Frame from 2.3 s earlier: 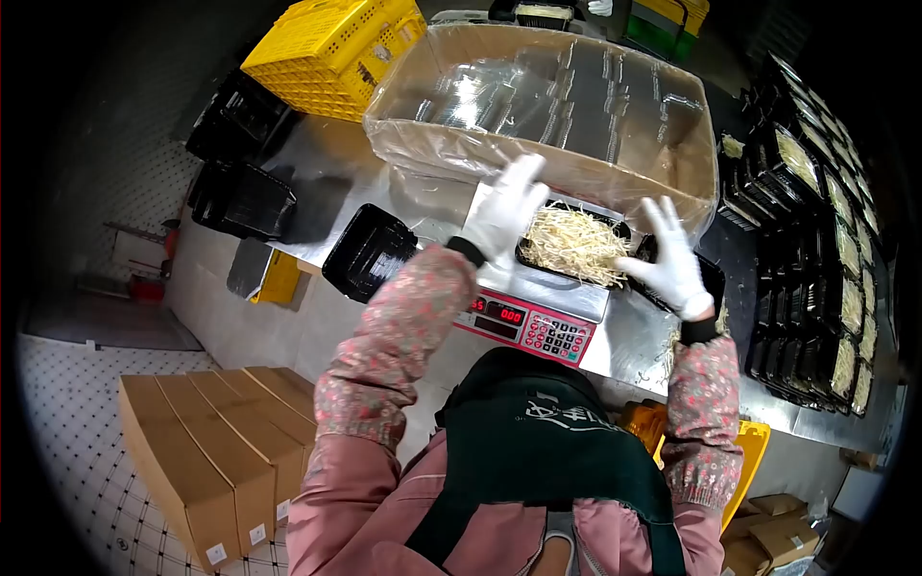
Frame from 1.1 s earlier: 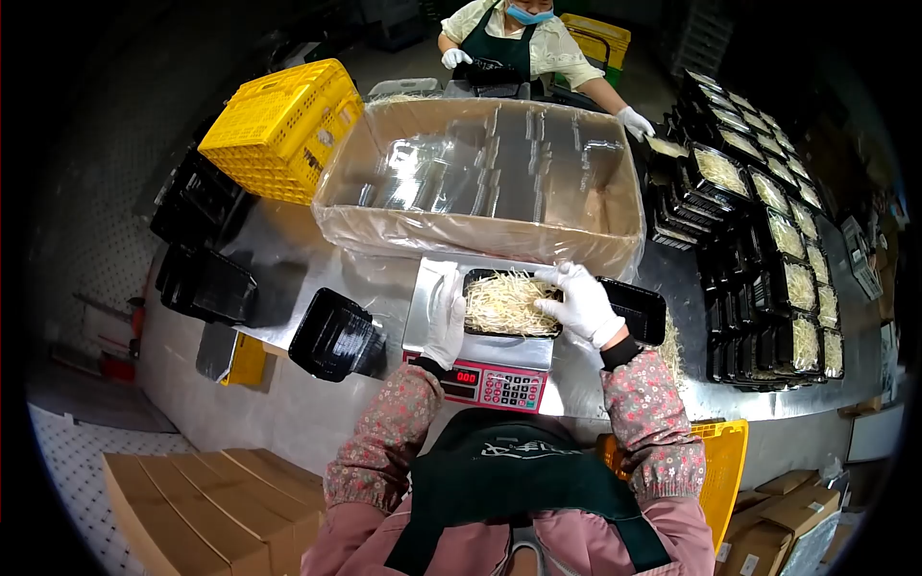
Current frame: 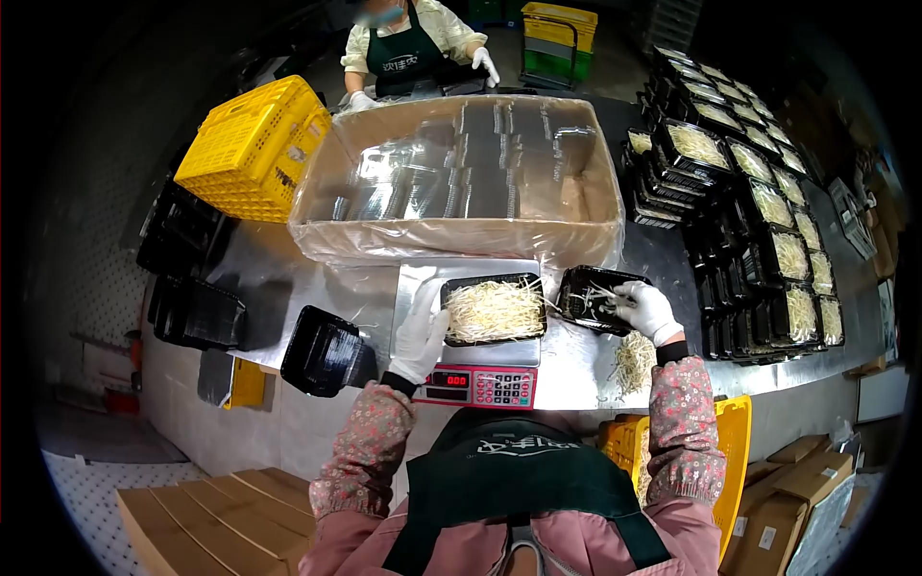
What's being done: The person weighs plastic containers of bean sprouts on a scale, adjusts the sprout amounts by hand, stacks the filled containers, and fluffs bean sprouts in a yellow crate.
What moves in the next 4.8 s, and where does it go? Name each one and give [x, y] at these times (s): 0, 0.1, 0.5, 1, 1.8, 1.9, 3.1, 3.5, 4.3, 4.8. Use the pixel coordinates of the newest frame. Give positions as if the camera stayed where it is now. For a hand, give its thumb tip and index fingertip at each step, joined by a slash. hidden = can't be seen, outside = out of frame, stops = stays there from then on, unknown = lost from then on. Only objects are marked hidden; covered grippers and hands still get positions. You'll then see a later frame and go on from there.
clear plastic lid: hidden hidden hidden hidden hidden hidden [497, 292] [495, 302] [499, 318] [495, 320]
left hand: [445, 317]/[436, 283] [461, 328]/[448, 288] [516, 326]/[512, 282] [427, 316]/[423, 288] [507, 309]/[506, 283] [508, 308]/[508, 282] [446, 320]/[437, 284] [444, 281]/[439, 273] [451, 309]/[451, 292] [454, 353]/[455, 351]
right hand: [618, 311]/[616, 288] [602, 315]/[607, 272] [547, 298]/[552, 297] [500, 300]/[498, 292] [493, 312]/[515, 276] [490, 311]/[513, 276] [550, 294]/[544, 260] [526, 272]/[532, 262] [528, 286]/[527, 288] [542, 335]/[549, 328]

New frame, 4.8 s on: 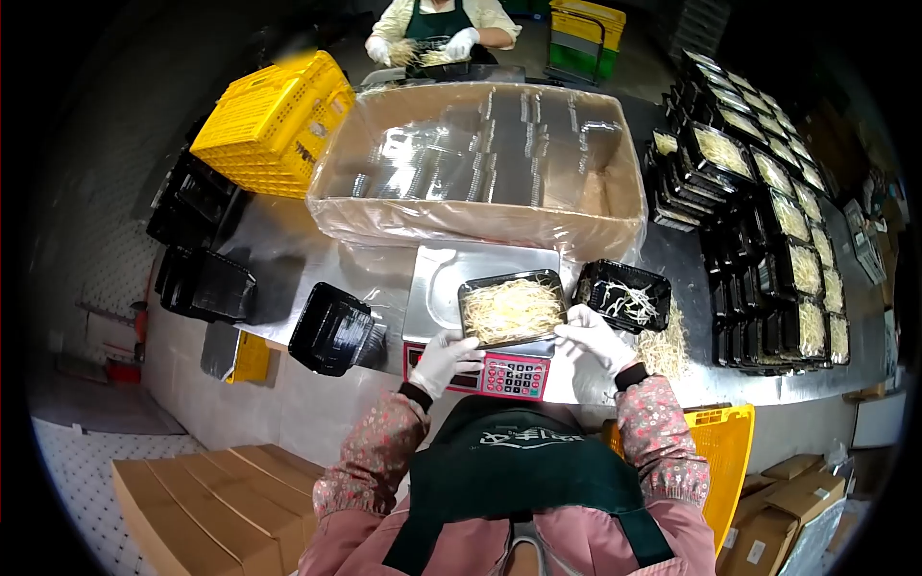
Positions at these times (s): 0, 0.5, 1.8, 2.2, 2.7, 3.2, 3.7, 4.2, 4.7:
black plastic sprout tray: [511, 310] [537, 288] [686, 254] stops
clear plastic lid: [511, 308] [534, 285] [688, 252] stops
left hand: [470, 338]/[470, 337] [481, 303]/[482, 299] [566, 353]/[577, 314] [677, 440]/[700, 415] [645, 426]/[622, 420] [599, 400]/[594, 394] [609, 406]/[598, 412] [649, 430]/[622, 441] [687, 457]/[684, 477]
right hand: [559, 326]/[567, 320] [583, 332]/[598, 331] [741, 427]/[736, 421] [678, 554]/[678, 554] [670, 497]/[666, 504] [661, 447]/[665, 452] [667, 451]/[655, 453] [681, 465]/[668, 476] [698, 490]/[708, 491]

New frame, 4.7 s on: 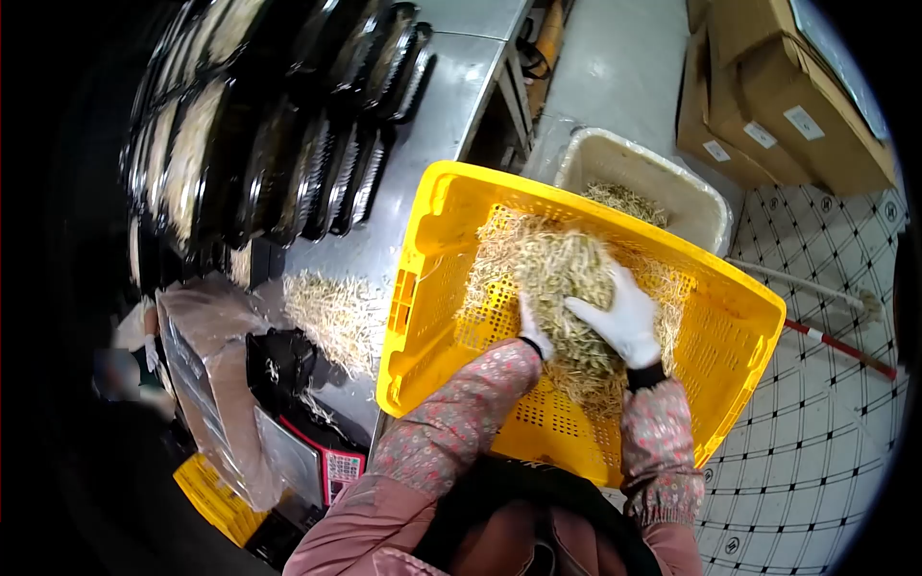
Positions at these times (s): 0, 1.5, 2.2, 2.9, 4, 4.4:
left hand: [520, 282]/[567, 275] [484, 309]/[499, 306] [514, 277]/[491, 276] [502, 327]/[489, 303] [531, 294]/[524, 283] [524, 311]/[525, 300]
right hand: [571, 307]/[606, 259] [548, 338]/[569, 311] [531, 298]/[562, 289] [590, 317]/[599, 289] [588, 297]/[577, 277] [597, 311]/[602, 284]

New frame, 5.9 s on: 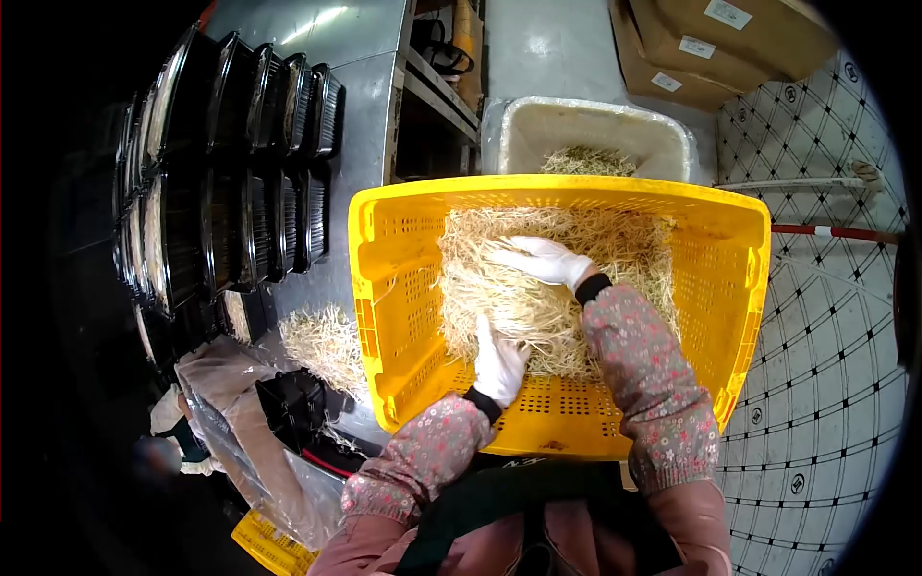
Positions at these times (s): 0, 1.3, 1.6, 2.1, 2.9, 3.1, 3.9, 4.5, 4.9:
black plastic sprout tray: [294, 406] [294, 406] [294, 406] [294, 406] [294, 406] [294, 406] [286, 461] [310, 511] [309, 519]
handful of bean sprouts: [511, 300] [530, 290] [530, 271] [504, 297] [518, 283] [506, 307] [296, 487] [308, 518] [305, 520]
small tuft of bean sprouts: hidden hidden hidden hidden [287, 406] [287, 406] [289, 472] hidden hidden
left hand: [482, 317]/[503, 308] [493, 335]/[490, 285] [510, 325]/[536, 286] [481, 301]/[492, 306] [292, 447]/[290, 432] [278, 466]/[281, 466] [280, 482]/[267, 482] [313, 521]/[296, 521] [314, 519]/[298, 514]
right hand: [503, 253]/[504, 242] [579, 281]/[574, 261] [547, 275]/[556, 245] [505, 334]/[517, 271] [532, 303]/[520, 259] [529, 324]/[516, 271] [321, 499]/[269, 468] [316, 511]/[300, 510] [312, 524]/[283, 518]

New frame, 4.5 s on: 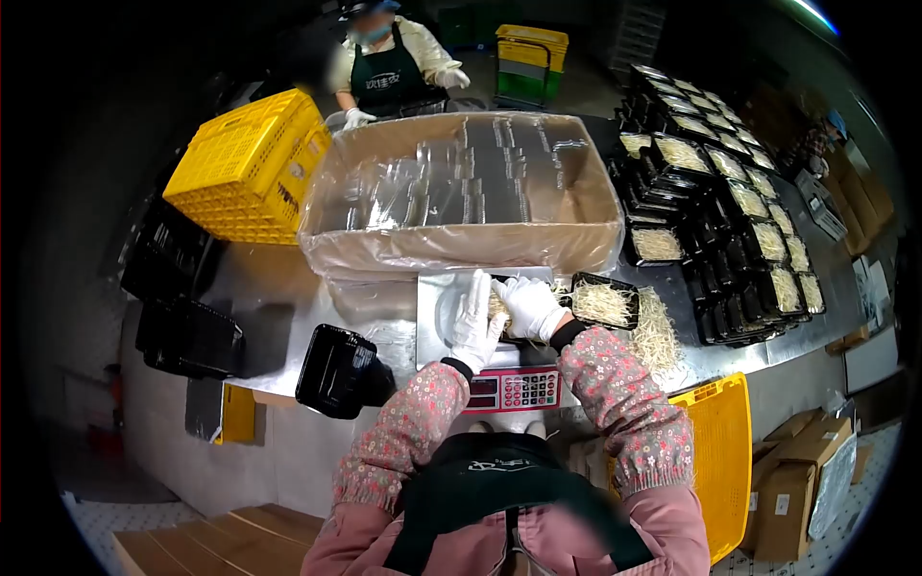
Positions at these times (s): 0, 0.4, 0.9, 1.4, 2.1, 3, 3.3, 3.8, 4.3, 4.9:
clear plastic lid: hidden hidden hidden hidden hidden hidden hidden [561, 161] [569, 182] [512, 327]
handful of bean sprouts: [503, 305] [515, 307] [520, 305] [524, 305] [515, 305] [521, 313] [523, 315] [512, 310] stops
left hand: [501, 313]/[484, 277] [496, 312]/[492, 282] [513, 287]/[500, 253] [492, 300]/[496, 276] [479, 304]/[462, 276] [520, 306]/[516, 283] [533, 316]/[522, 290] [473, 301]/[471, 286] [455, 286]/[462, 280] [400, 305]/[382, 283]
right hand: [512, 317]/[502, 288] [525, 323]/[508, 266] [555, 305]/[556, 245] [567, 298]/[570, 294] [546, 293]/[538, 277] [521, 293]/[526, 273] [521, 284]/[523, 262] [556, 183]/[558, 179] [589, 178]/[586, 171] [549, 326]/[547, 329]

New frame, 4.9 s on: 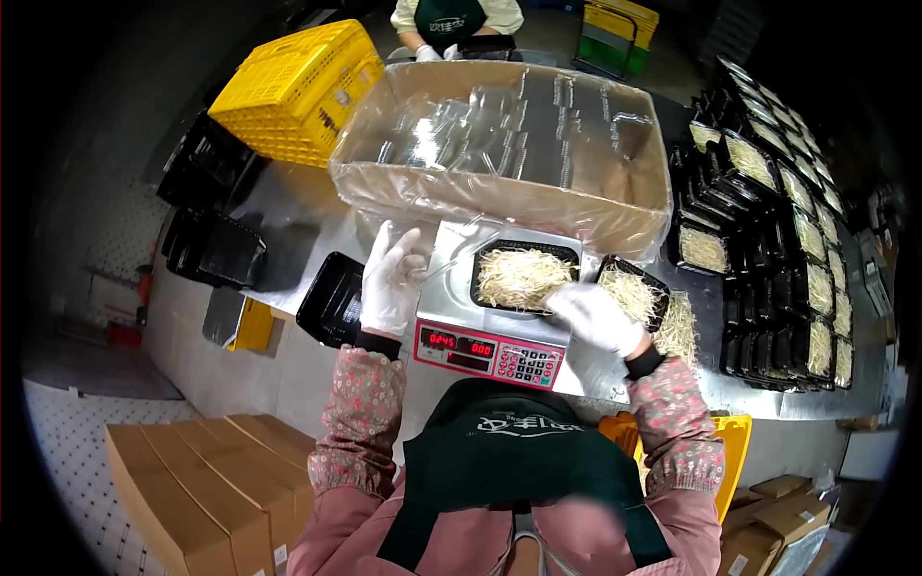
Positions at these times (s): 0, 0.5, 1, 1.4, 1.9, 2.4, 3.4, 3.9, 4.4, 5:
black plastic sprout tray: [524, 278] [524, 278] [525, 278] [523, 285] [525, 286] [533, 301] [714, 244] stops
clear plastic lid: [521, 295] [519, 270] [525, 276] [522, 284] [524, 285] [533, 300] [716, 242] stops
handful of bean sprouts: [523, 278] [523, 278] [525, 278] [523, 285] [524, 288] [534, 301] [716, 242] stops
left hand: [398, 249]/[391, 222] [447, 296]/[438, 254] [483, 245]/[479, 237] [483, 254]/[486, 250] [482, 314]/[478, 309] [479, 304]/[478, 295] [453, 277]/[448, 259] [627, 325]/[638, 289] [679, 463]/[698, 443] [633, 441]/[627, 411]
right hand: [553, 307]/[553, 308] [590, 287]/[592, 248] [566, 253]/[568, 242] [563, 255]/[564, 259] [569, 311]/[581, 309] [589, 328]/[599, 325] [725, 275]/[715, 281] [706, 461]/[703, 454] [662, 527]/[669, 535] [632, 471]/[653, 467]

